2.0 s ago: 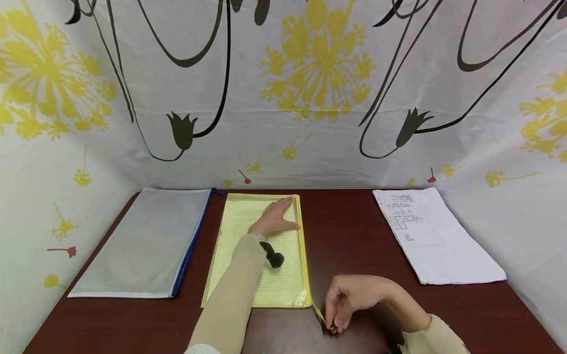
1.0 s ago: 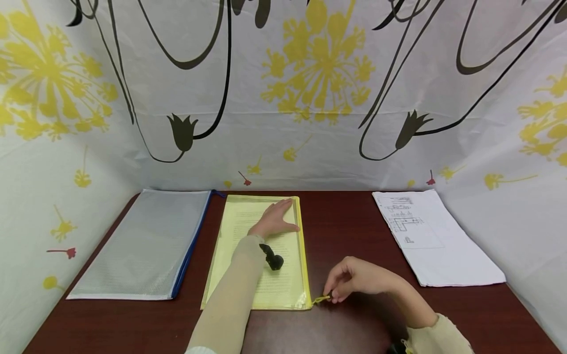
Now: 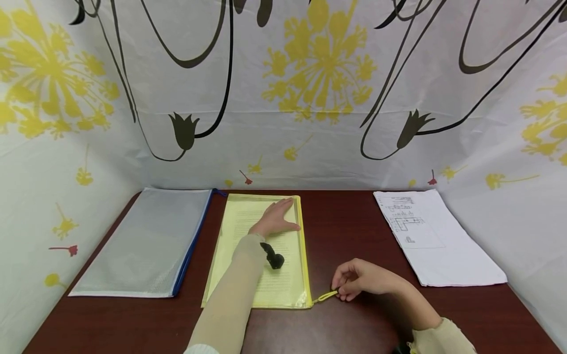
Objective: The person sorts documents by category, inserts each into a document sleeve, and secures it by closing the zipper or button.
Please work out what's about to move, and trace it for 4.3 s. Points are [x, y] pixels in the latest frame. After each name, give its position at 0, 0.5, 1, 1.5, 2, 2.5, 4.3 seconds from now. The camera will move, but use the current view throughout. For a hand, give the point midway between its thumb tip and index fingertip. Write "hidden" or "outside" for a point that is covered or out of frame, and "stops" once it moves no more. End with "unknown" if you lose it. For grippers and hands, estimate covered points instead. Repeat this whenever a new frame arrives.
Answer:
right hand: [342, 291] [343, 291] [346, 289] [355, 277] [376, 253] [419, 232] unknown

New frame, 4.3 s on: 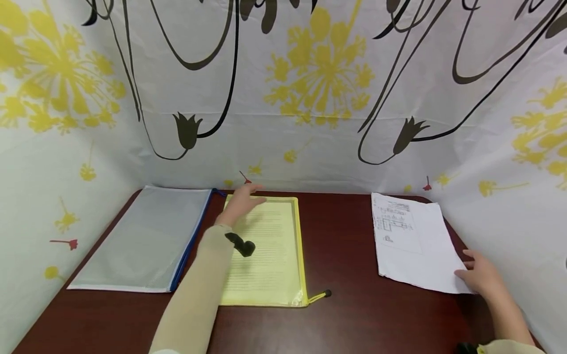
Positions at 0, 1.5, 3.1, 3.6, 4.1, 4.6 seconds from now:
clear document sleeve with blue zipper: [148, 237] [148, 237] [150, 236] [156, 236] [162, 237] [168, 237]
white paper document with diagram: hidden [412, 243] hidden [327, 226] [284, 233] [264, 238]
left hand: [271, 193] [200, 220] [190, 223] [194, 225] [201, 226] [206, 226]

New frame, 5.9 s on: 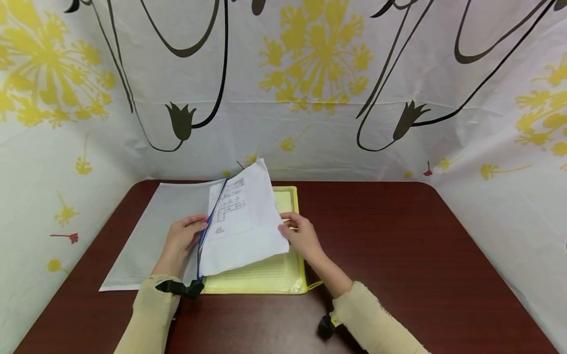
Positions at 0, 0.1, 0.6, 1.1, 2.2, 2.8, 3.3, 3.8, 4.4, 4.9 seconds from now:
clear document sleeve with blue zipper: [167, 234] [168, 234] [168, 235] [169, 235] [176, 234] [179, 235] [183, 236] stops
white paper document with diagram: [244, 222] [241, 222] [233, 226] [234, 228] [216, 232] [197, 233] [187, 235] stops
left hand: [211, 219] [212, 219] [213, 219] [214, 220] [219, 220] [222, 219] [225, 221] stops
right hand: [283, 223] [281, 223] [273, 229] [278, 221] [256, 225] [239, 229] [231, 233] [239, 222] [249, 184] [250, 184]

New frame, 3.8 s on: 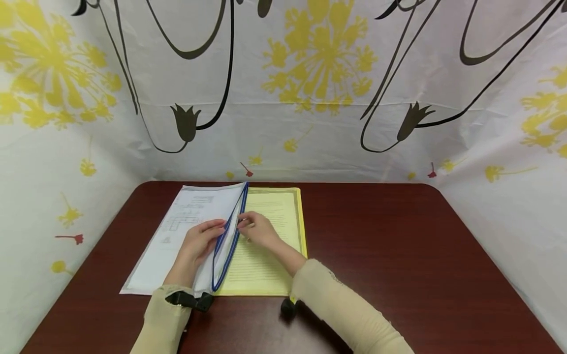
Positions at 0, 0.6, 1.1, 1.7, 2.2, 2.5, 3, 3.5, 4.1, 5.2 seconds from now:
left hand: [228, 224] [227, 224] [227, 225] [236, 220] [246, 192] [248, 195] stops
right hand: [243, 223] [253, 186] [254, 185] [263, 192] [265, 195] [264, 198] [265, 202] [264, 206] [269, 205] [265, 229]

